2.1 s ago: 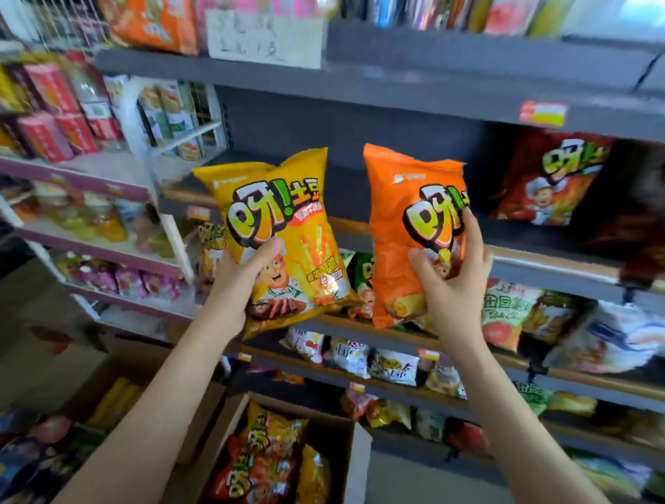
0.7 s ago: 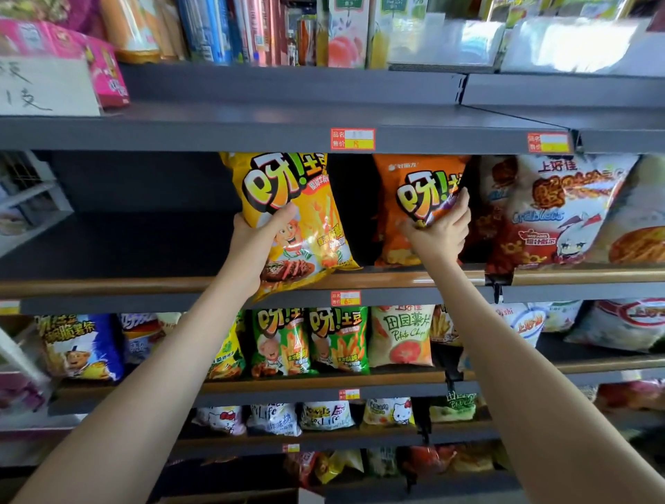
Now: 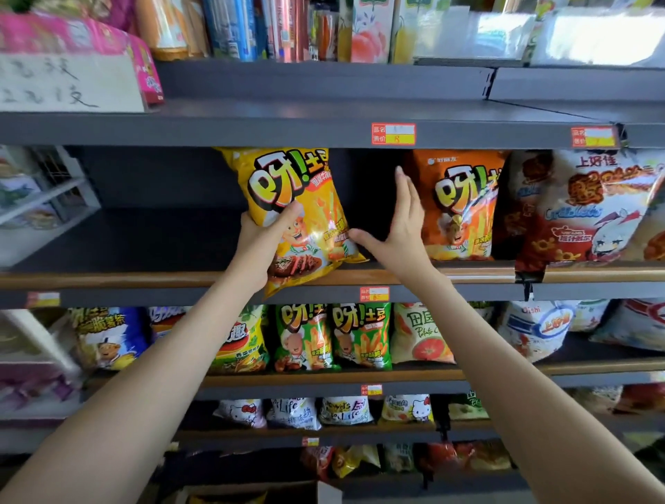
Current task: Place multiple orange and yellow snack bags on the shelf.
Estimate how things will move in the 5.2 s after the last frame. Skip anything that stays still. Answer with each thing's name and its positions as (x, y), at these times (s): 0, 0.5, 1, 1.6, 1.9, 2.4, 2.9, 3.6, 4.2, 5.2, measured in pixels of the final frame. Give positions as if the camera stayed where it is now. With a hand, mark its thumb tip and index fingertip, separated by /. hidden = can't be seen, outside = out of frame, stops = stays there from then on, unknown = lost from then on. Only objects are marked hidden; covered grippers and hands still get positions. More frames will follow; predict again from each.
yellow snack bag: (296, 216) (321, 200) (341, 175) (355, 169) (352, 176) (328, 163) stops
red snack bag: outside outside outside outside outside outside outside outside outside (19, 402)
yellow snack bag: outside outside outside outside outside outside outside outside outside (200, 370)
left hand: (299, 199)/(275, 200) (325, 229)/(293, 172) (344, 207)/(340, 160) (348, 202)/(352, 156) (340, 215)/(326, 171) (166, 433)/(157, 417) outside outside outside (84, 405)/outside
right hand: (349, 230)/(397, 171) (325, 223)/(353, 162) (341, 204)/(348, 149) (361, 206)/(367, 154) (345, 212)/(366, 165) (180, 420)/(186, 385) outside outside/(224, 491) outside (191, 382)/(218, 304)

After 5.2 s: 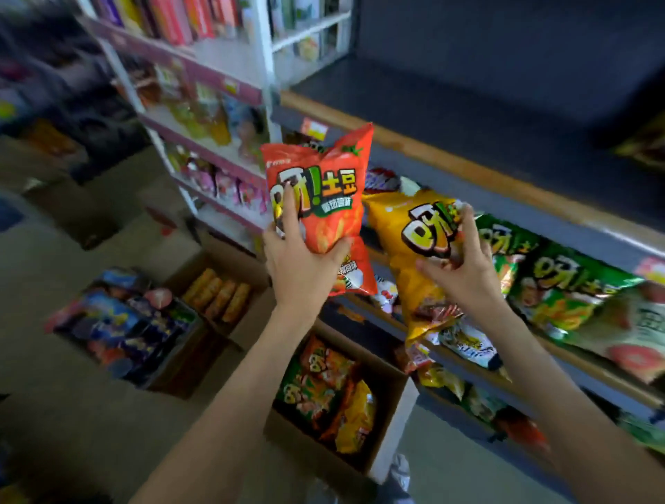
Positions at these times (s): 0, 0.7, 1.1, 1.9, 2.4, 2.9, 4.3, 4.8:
red snack bag: (320, 213) (340, 141) (445, 120) (518, 132) (510, 130) (531, 119) outside outside
yellow snack bag: (426, 255) (459, 256) outside outside outside outside outside outside
left hand: (350, 238)/(286, 183) (374, 166)/(302, 91) (501, 141)/(434, 43) (573, 178)/(519, 85) (560, 156)/(522, 65) (588, 132)/(556, 40) outside outside
right hand: (418, 261)/(467, 202) (481, 253)/(507, 195) outside outside (640, 182)/outside (613, 171)/outside outside outside

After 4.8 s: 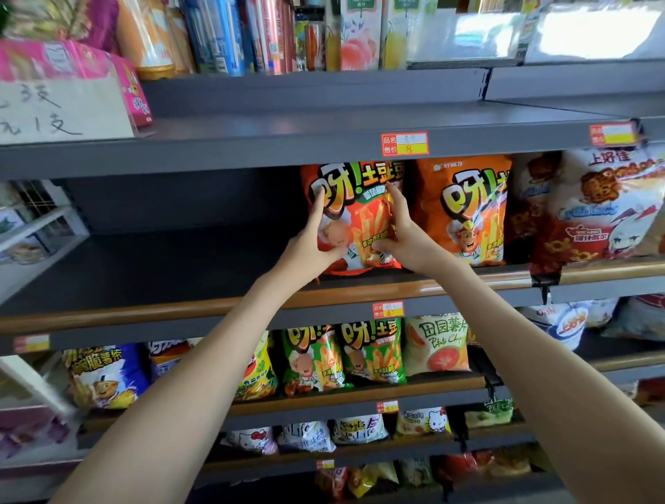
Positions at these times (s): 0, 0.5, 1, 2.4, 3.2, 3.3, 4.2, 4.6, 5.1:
red snack bag: (351, 218) (378, 219) (368, 220) hidden hidden hidden hidden hidden hidden
left hand: (350, 248)/(321, 186) (367, 260)/(353, 197) (369, 261)/(348, 202) outside outside outside outside outside outside
right hand: (375, 244)/(387, 184) (388, 252)/(423, 186) (384, 259)/(409, 197) outside outside outside outside outside outside

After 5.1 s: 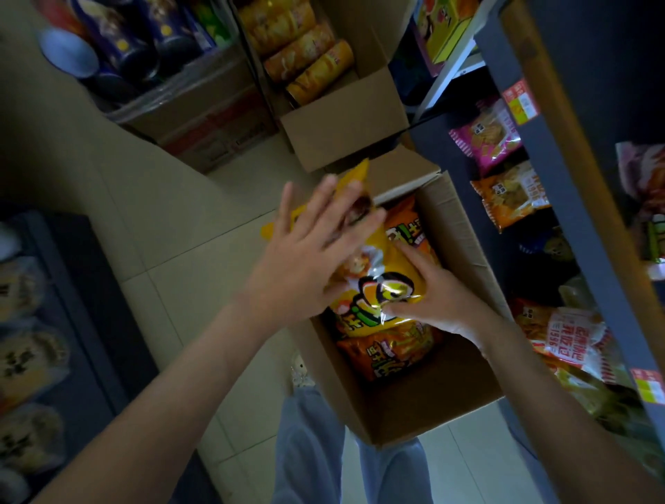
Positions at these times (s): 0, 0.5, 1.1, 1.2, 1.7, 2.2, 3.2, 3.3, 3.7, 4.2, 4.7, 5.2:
yellow snack bag: (353, 260) (351, 246) (285, 188) (262, 202) (246, 223) (256, 168) hidden hidden hidden hidden hidden hidden
left hand: (355, 289)/(380, 204) (339, 266)/(341, 198) (293, 227)/(255, 214) (276, 229)/(244, 224) (256, 240)/(238, 240) (281, 229)/(244, 209) unknown
right hand: (379, 308)/(386, 235) (374, 261)/(361, 192) (370, 242)/(412, 186) (361, 258)/(402, 216) (332, 278)/(371, 238) (508, 286)/outside unknown

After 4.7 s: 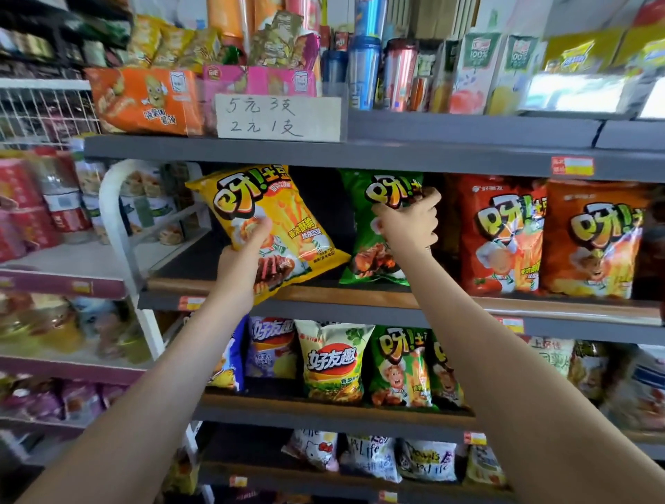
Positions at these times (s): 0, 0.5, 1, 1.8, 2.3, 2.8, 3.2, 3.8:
yellow snack bag: (266, 231) (272, 229) (273, 227) (298, 219) (297, 217) (319, 222) (333, 222) (400, 224)
green snack bag: (381, 227) (376, 254) (365, 225) (377, 216) (383, 209) (395, 207) (397, 204) hidden
left hand: (269, 213)/(256, 235) (275, 219)/(263, 238) (274, 216)/(270, 233) (298, 204)/(291, 224) (295, 200)/(287, 218) (323, 216)/(315, 222) (337, 215)/(327, 225) (398, 236)/(386, 222)
right hand: (376, 209)/(423, 195) (360, 244)/(384, 215) (358, 222)/(387, 185) (365, 242)/(394, 193) (369, 246)/(393, 192) (393, 240)/(400, 196) (396, 237)/(405, 192) (393, 253)/(423, 196)

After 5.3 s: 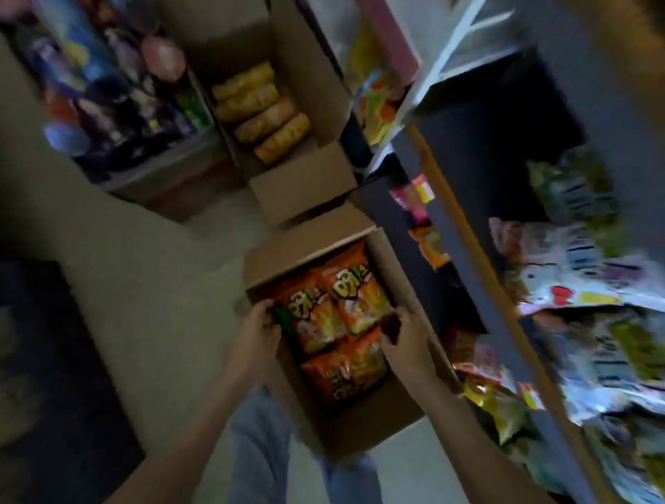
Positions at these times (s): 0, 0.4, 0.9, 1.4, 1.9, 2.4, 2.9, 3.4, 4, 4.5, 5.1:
orange snack bag: (356, 288) (351, 284) (348, 285) (332, 307) (301, 295) (271, 275) (270, 196) hidden hidden hidden hidden
orange snack bag: (346, 367) (346, 367) (346, 367) (346, 367) (346, 367) (345, 366) (408, 339) hidden hidden hidden hidden
left hand: (272, 337)/(272, 312) (312, 304)/(314, 285) (329, 292)/(322, 282) (339, 306)/(308, 293) (307, 303)/(287, 284) (282, 282)/(272, 267) (274, 214)/(244, 177) unknown
right hand: (378, 329)/(395, 305) (338, 309)/(371, 273) (346, 308)/(374, 277) (334, 331)/(359, 296) (351, 363)/(359, 322) (359, 378)/(343, 340) (401, 365)/(440, 326) unknown

